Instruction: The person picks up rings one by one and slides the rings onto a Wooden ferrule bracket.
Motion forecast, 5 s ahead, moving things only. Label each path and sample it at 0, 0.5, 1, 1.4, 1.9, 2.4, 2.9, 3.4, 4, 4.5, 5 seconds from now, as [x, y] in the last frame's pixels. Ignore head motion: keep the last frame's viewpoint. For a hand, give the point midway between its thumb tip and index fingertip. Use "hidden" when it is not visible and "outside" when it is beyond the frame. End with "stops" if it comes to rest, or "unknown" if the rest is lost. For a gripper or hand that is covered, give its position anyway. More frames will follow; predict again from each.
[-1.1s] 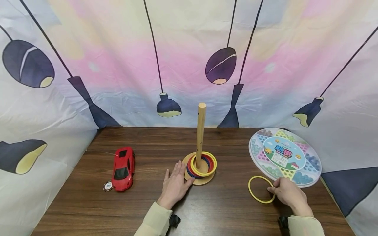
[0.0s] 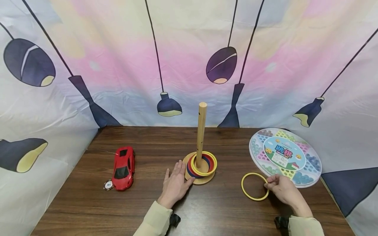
yellow plastic ring: [255, 187] [251, 178] [247, 160] [245, 153] [243, 142] [238, 134] [230, 124] [216, 117] [203, 120] [198, 135] [201, 151]
right hand: [263, 185] [258, 177] [256, 160] [254, 153] [252, 144] [247, 137] [239, 128] [227, 121] [214, 122] [208, 134] [208, 149]

